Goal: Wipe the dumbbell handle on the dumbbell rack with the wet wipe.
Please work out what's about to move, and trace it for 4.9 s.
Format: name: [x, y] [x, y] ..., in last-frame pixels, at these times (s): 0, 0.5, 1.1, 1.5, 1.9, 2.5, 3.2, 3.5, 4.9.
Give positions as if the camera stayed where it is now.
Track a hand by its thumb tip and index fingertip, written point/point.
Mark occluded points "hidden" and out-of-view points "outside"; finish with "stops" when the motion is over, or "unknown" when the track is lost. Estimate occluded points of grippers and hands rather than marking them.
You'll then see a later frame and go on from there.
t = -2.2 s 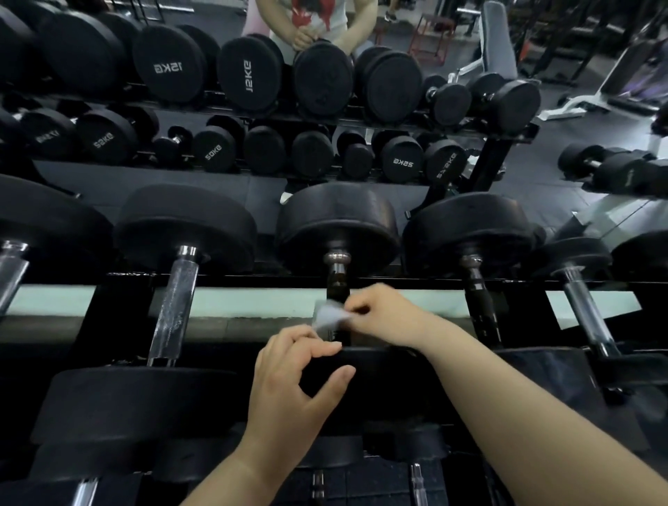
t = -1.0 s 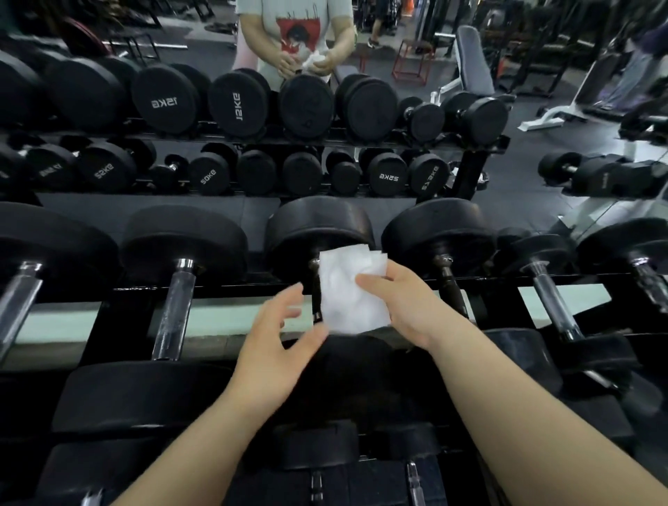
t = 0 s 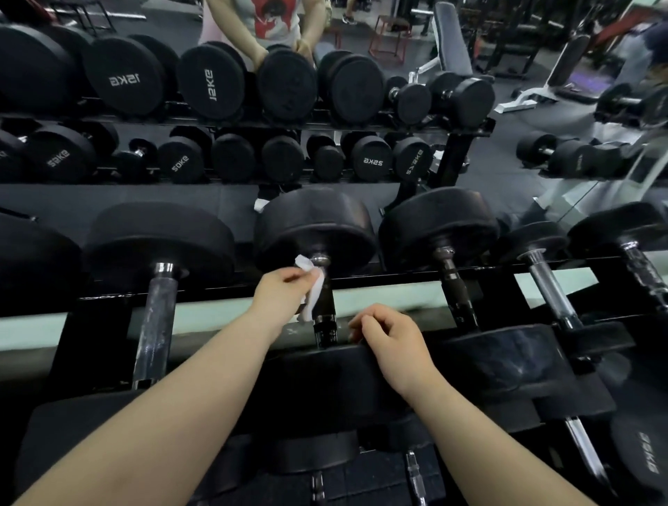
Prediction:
white wet wipe: [312, 286] [301, 291] [301, 299] [304, 332] [300, 333] [335, 306] [558, 276] [499, 272] [440, 281]
left hand: [317, 269]/[319, 277] [299, 300]/[313, 299] [292, 313]/[314, 288] [307, 317]/[319, 309] [300, 329]/[318, 313] [333, 293]/[330, 275] [491, 310]/[522, 314] [521, 320]/[531, 331] [515, 323]/[509, 322]
right hand: [360, 315]/[348, 329] [359, 321]/[350, 337] [361, 321]/[349, 336] [360, 323]/[350, 338] [362, 323]/[349, 339] [366, 300]/[377, 267] [545, 262]/[559, 258] [499, 263]/[503, 268] [444, 272]/[428, 269]

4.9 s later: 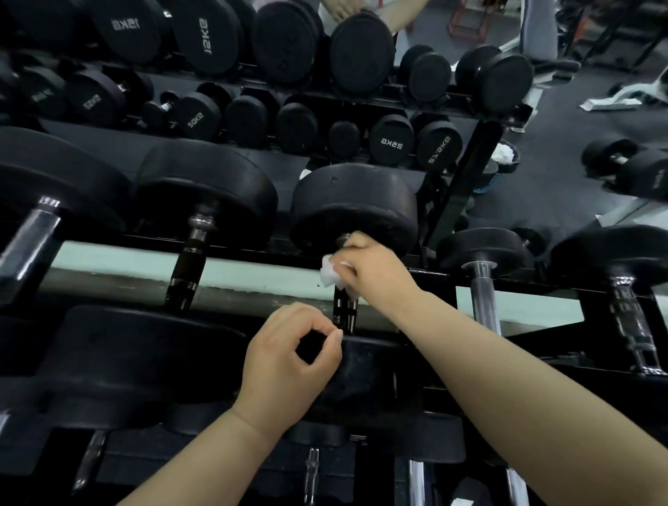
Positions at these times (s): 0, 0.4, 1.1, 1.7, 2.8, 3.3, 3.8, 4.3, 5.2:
white wet wipe: [333, 272] [352, 299] [356, 267] [349, 292] [321, 266] [338, 267] [339, 269] [341, 280] [335, 284]
left hand: [339, 333]/[338, 330] [336, 331]/[336, 332] [338, 331]/[338, 331] [340, 334]/[338, 349] [316, 259]/[311, 260] [341, 255]/[341, 265] [335, 253]/[339, 263] [338, 266]/[340, 278] [338, 280]/[339, 264]
right hand: [335, 263]/[325, 256] [353, 285]/[347, 281] [356, 266]/[362, 262] [347, 288]/[357, 288] [374, 293]/[364, 302] [378, 294]/[369, 304] stops

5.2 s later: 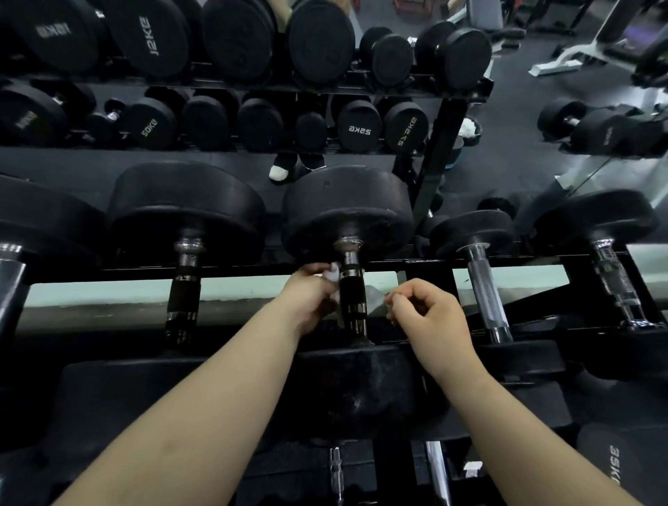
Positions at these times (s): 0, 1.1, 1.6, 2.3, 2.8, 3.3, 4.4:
white wet wipe: [340, 289] [333, 322] [363, 293] [586, 322] [489, 285] [478, 279] [489, 307]
left hand: [342, 285]/[341, 268] [326, 323]/[340, 291] [353, 263]/[350, 230] [517, 327]/[527, 307] [527, 351]/[506, 322] [531, 348]/[508, 315] [536, 353]/[533, 339]
right hand: [392, 296]/[385, 310] [390, 297]/[379, 309] [387, 289]/[431, 225] [594, 317]/[586, 300] [492, 273]/[484, 266] [480, 276]/[477, 274] [489, 301]/[483, 301]

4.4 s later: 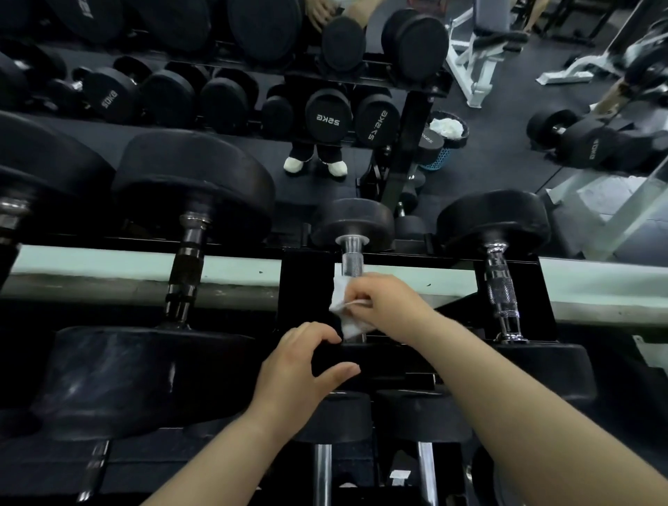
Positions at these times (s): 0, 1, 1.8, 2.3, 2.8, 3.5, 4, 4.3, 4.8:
white wet wipe: [347, 306] [375, 289] [365, 307] [371, 298] [391, 304] [337, 273] [335, 279] [339, 297] [338, 305]
left hand: [361, 359]/[346, 342] [359, 355]/[344, 345] [356, 357]/[345, 346] [357, 358]/[344, 345] [368, 342]/[353, 326] [331, 264]/[331, 257] [338, 248]/[344, 267] [337, 305]/[344, 293] [332, 313]/[340, 294]
right hand: [345, 299]/[344, 299] [370, 282]/[378, 286] [358, 298]/[363, 302] [367, 284]/[363, 283] [379, 290]/[383, 300] [388, 321]/[364, 337] [389, 331]/[365, 340] stops

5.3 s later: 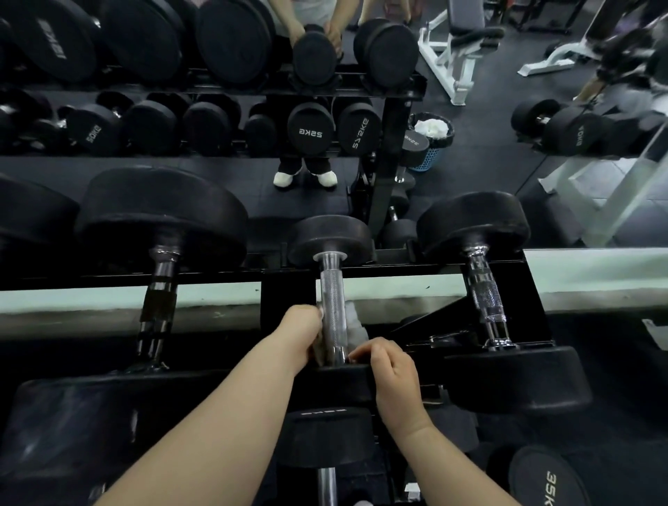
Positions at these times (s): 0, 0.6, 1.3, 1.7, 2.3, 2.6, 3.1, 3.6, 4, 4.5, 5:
white wet wipe: [351, 326] [320, 335] [387, 389] [600, 381] [544, 293] [502, 289] [491, 278] [484, 287] [501, 295] [483, 268] [483, 270]
left hand: [321, 314]/[331, 320] [318, 322]/[322, 310] [360, 348]/[362, 344] [479, 364]/[504, 368] [543, 365]/[539, 345] [569, 374]/[545, 349] [573, 376]/[543, 341] [570, 376]/[540, 338] [578, 379]/[532, 348] [562, 372]/[544, 346] [561, 373]/[540, 345]
right hand: [373, 349]/[348, 360] [370, 348]/[347, 362] [386, 366]/[386, 359] [592, 360]/[601, 371] [547, 298]/[555, 285] [502, 294]/[500, 296] [505, 267]/[491, 259] [482, 302]/[474, 277] [509, 291]/[493, 286] [492, 266]/[473, 256] [497, 265]/[479, 263]

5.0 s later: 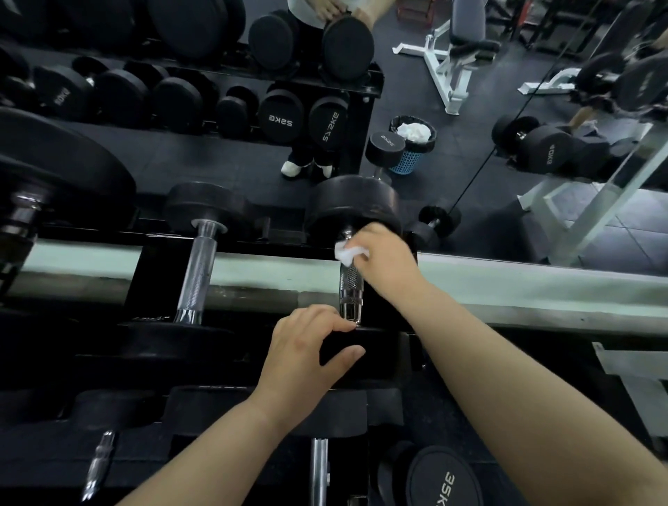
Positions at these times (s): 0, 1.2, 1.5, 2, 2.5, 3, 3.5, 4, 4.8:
white wet wipe: [349, 252] [366, 286] [376, 265] [390, 294] [322, 284] [338, 257] [331, 252] [316, 283] [330, 296]
left hand: [361, 348]/[354, 321] [360, 347]/[355, 323] [361, 347]/[356, 324] [361, 329]/[364, 311] [317, 266]/[314, 267] [332, 254]/[344, 248] [319, 251]/[333, 247] [302, 279]/[309, 271] [337, 289]/[345, 281]
right hand: [359, 249]/[348, 246] [361, 286]/[361, 279] [377, 261]/[376, 254] [390, 287]/[385, 278] [367, 292]/[359, 287] [381, 306]/[366, 313] stops

